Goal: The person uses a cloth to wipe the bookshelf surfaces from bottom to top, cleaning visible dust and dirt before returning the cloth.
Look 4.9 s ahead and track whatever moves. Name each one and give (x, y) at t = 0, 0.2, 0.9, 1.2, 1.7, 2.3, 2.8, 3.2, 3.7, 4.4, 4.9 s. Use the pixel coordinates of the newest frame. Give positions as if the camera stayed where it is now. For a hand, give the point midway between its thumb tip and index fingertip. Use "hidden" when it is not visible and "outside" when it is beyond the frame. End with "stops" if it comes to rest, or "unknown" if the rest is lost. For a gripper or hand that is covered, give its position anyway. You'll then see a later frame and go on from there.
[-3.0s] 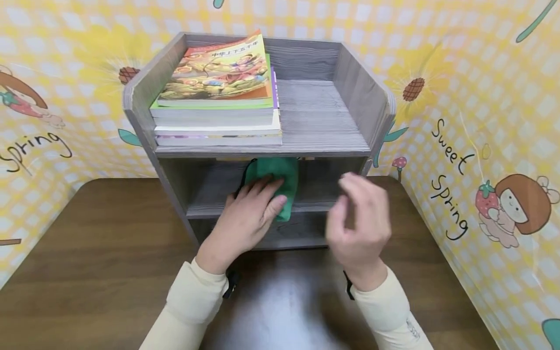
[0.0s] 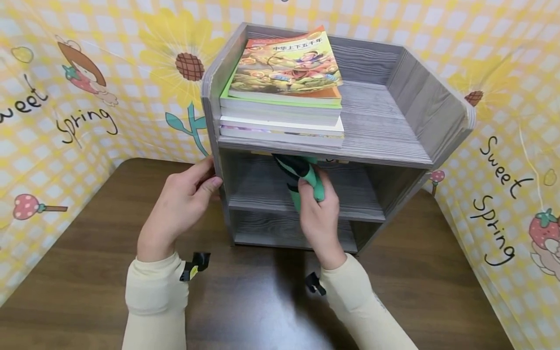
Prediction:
green cloth with black trim: (302, 179) (276, 178) (241, 179) (237, 178) (236, 176) (236, 171) (236, 169) (235, 174) (233, 175) (236, 173) (236, 184)
right hand: (293, 172) (270, 173) (234, 154) (228, 151) (222, 155) (221, 159) (223, 156) (220, 168) (220, 169) (221, 165) (227, 166)

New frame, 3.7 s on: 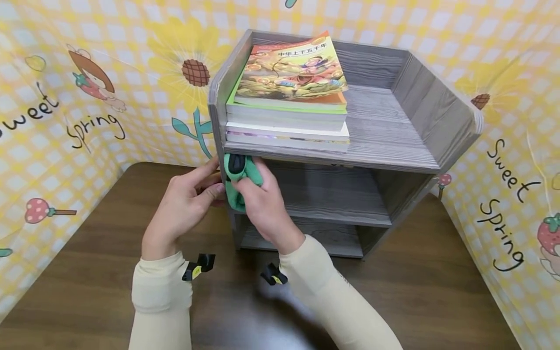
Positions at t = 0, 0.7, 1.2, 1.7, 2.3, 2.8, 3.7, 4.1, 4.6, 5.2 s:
green cloth with black trim: (239, 179) (242, 177) (241, 188) (244, 192) (249, 177) (250, 180) (261, 175) (259, 172) (260, 172) (263, 168)
right hand: (226, 173) (227, 169) (233, 170) (234, 177) (239, 172) (232, 184) (243, 188) (242, 184) (247, 180) (240, 177)

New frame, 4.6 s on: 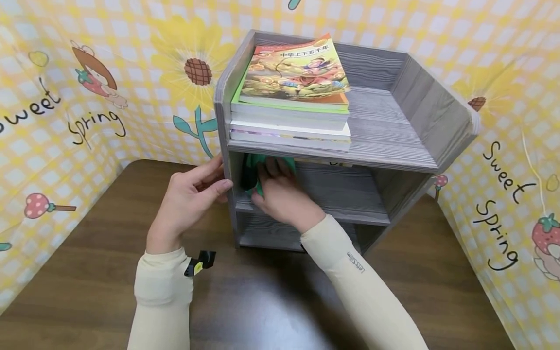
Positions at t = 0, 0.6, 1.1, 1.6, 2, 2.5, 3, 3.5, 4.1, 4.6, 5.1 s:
green cloth with black trim: (262, 170) (264, 166) (264, 167) (264, 169) (271, 175) (276, 169) (284, 168) (295, 168) (305, 169) (313, 172) (319, 175)
right hand: (248, 179) (241, 175) (240, 180) (240, 184) (249, 189) (258, 182) (267, 179) (277, 177) (286, 176) (294, 181) (300, 185)

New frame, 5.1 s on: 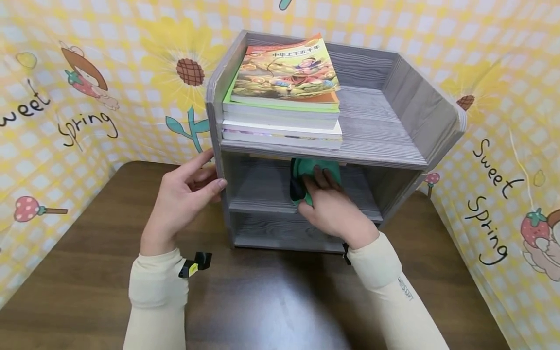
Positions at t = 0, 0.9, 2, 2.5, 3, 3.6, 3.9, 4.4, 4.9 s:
green cloth with black trim: (312, 174) (327, 173) (347, 173) (349, 174) (352, 176) (353, 175) (354, 179) (353, 178) (367, 193)
right hand: (294, 185) (309, 183) (331, 182) (333, 183) (334, 188) (336, 187) (336, 191) (338, 190) (455, 117)

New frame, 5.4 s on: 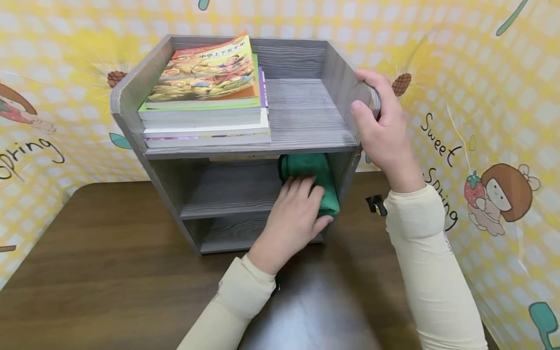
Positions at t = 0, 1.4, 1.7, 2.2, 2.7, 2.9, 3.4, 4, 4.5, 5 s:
green cloth with black trim: (312, 179) (331, 172) (339, 172) (340, 165) (342, 171) (338, 165) (341, 172) (338, 176) (336, 175) (336, 171)
left hand: (315, 205) (323, 170) (334, 171) (332, 157) (335, 174) (331, 161) (334, 172) (332, 182) (328, 173) (329, 172)

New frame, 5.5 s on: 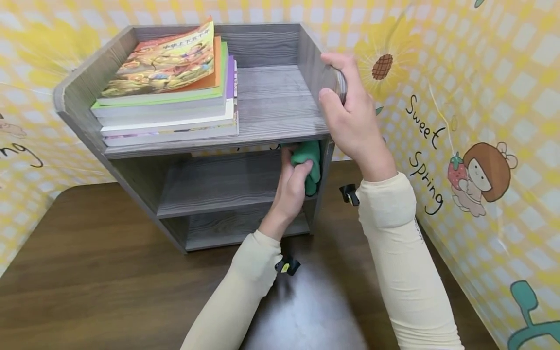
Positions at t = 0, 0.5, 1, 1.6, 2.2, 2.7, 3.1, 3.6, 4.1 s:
green cloth with black trim: (307, 162) (308, 158) (313, 159) (313, 158) (315, 165) (310, 166) (294, 166) (300, 157) (268, 155)
left hand: (298, 157) (298, 149) (304, 155) (305, 155) (308, 167) (299, 164) (274, 165) (282, 158) (252, 149)

